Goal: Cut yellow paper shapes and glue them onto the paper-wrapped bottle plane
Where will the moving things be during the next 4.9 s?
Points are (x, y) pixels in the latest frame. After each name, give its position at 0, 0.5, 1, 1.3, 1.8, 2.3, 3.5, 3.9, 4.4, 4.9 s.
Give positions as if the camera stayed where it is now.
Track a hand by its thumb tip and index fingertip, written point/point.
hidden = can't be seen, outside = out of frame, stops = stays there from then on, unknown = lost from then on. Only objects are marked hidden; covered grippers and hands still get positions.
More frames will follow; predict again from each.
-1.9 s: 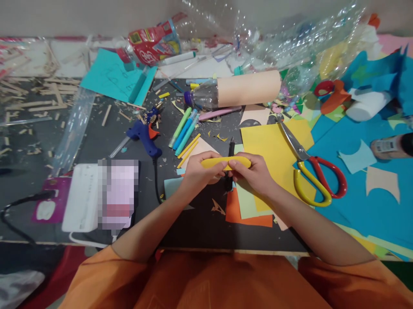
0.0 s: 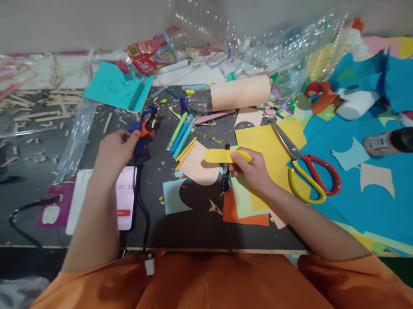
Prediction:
blue hot glue gun: (141, 133) (143, 134) (188, 163) (190, 167) (192, 168) (191, 167) (135, 143) (140, 129) (144, 135) (144, 135)
left hand: (142, 136)/(136, 146) (159, 151)/(149, 152) (193, 179)/(192, 182) (192, 180)/(186, 186) (193, 181)/(185, 188) (192, 180)/(186, 187) (144, 147)/(153, 148) (144, 140)/(138, 138) (190, 145)/(185, 141) (216, 149)/(216, 154)
right hand: (228, 151)/(234, 167) (229, 150)/(234, 166) (230, 146)/(236, 163) (230, 147)/(236, 163) (230, 147)/(236, 164) (229, 148)/(234, 165) (228, 150)/(234, 167) (229, 149)/(235, 166) (231, 148)/(235, 165) (234, 145)/(241, 163)

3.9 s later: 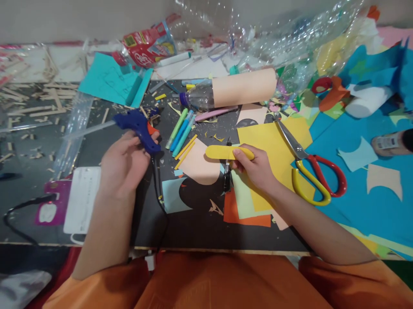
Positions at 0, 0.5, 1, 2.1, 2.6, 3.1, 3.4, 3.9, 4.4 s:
yellow paper strip with rounded ends: (230, 153) (231, 151) (227, 150) (224, 154) (225, 155) (229, 158) (229, 157) (228, 158) (229, 162)
left hand: (142, 137)/(136, 136) (190, 143)/(186, 139) (217, 148)/(218, 153) (216, 154)/(219, 167) (219, 156)/(223, 166) (220, 153)/(222, 154) (221, 156)/(224, 157) (221, 156)/(223, 158) (223, 157)/(220, 159)
right hand: (231, 148)/(237, 166) (234, 147)/(238, 164) (237, 144)/(243, 163) (230, 156)/(244, 172) (231, 155)/(243, 172) (231, 155)/(242, 172) (228, 158)/(239, 174) (227, 159)/(237, 175) (228, 160)/(233, 174)

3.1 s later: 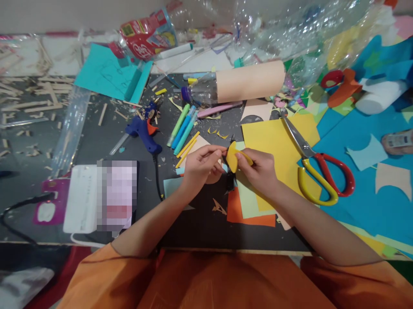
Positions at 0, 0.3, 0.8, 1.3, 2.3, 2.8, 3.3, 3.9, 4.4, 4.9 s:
yellow paper strip with rounded ends: (234, 156) (234, 155) (232, 156) (233, 160) (227, 154) (226, 163) (226, 166) stops
left hand: (224, 151)/(225, 152) (225, 154)/(228, 155) (225, 154)/(227, 156) (227, 155)/(224, 157) (221, 155)/(210, 143) (227, 157)/(215, 141) (228, 159)/(218, 143) (222, 150)/(215, 158) (229, 160)/(224, 165) (231, 160)/(224, 164)
right hand: (236, 153)/(247, 171) (233, 156)/(244, 173) (232, 158)/(242, 174) (232, 158)/(237, 173) (228, 155)/(236, 162) (221, 164)/(230, 168) (224, 160)/(230, 164) stops

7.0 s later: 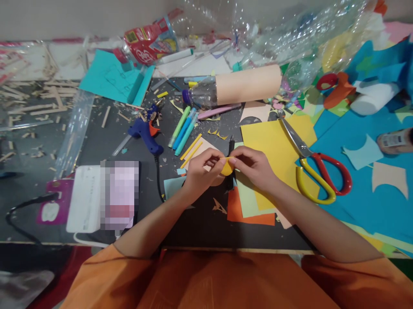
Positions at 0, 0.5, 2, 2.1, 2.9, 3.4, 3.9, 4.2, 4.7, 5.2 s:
yellow paper strip with rounded ends: (226, 167) (227, 165) (230, 157) (230, 157) (229, 150) (229, 153) (231, 156) (231, 153) (226, 156) (227, 159)
left hand: (224, 159)/(222, 164) (222, 158)/(220, 163) (222, 157)/(219, 161) (223, 158)/(219, 161) (223, 157)/(218, 164) (226, 160)/(221, 158) (221, 158)/(222, 150) (223, 158)/(219, 149) (218, 153)/(214, 148) (220, 155)/(215, 149)
right hand: (227, 159)/(231, 164) (228, 157)/(232, 163) (227, 158)/(233, 162) (229, 156)/(233, 161) (225, 158)/(236, 166) (225, 160)/(238, 166) (241, 145)/(235, 156) (236, 149)/(238, 156) (233, 154)/(234, 160) (227, 160)/(234, 162)

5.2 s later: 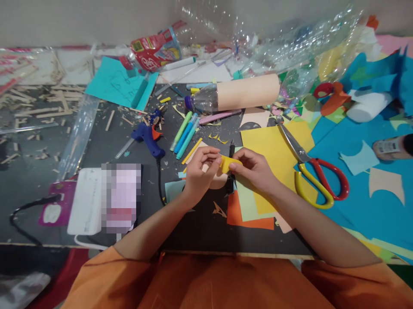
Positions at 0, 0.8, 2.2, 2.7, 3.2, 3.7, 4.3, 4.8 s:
left hand: (220, 159)/(216, 154) (218, 158)/(211, 158) (225, 161)/(217, 157) (226, 162)/(221, 165) (229, 163)/(221, 164) (226, 162)/(221, 164) (226, 159)/(220, 162) (230, 161)/(222, 163)

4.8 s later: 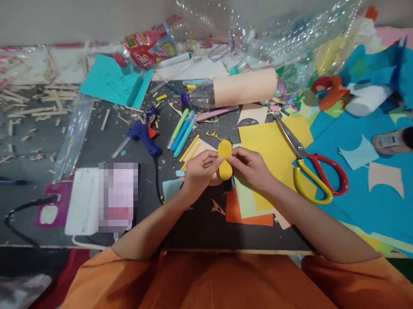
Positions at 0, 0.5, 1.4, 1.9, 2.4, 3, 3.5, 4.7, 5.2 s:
left hand: (228, 158)/(220, 161) (224, 160)/(219, 162) (225, 161)/(215, 158) (219, 157)/(218, 149) (219, 158)/(222, 155) (227, 160)/(220, 152) (225, 162)/(223, 158) (226, 160)/(222, 160) (227, 157)/(221, 159)
right hand: (224, 158)/(230, 163) (225, 159)/(230, 162) (230, 161)/(237, 171) (227, 161)/(232, 165) (231, 164)/(233, 166) (225, 165)/(232, 165) (231, 156)/(233, 157) (226, 160)/(230, 160) (230, 155)/(237, 157)

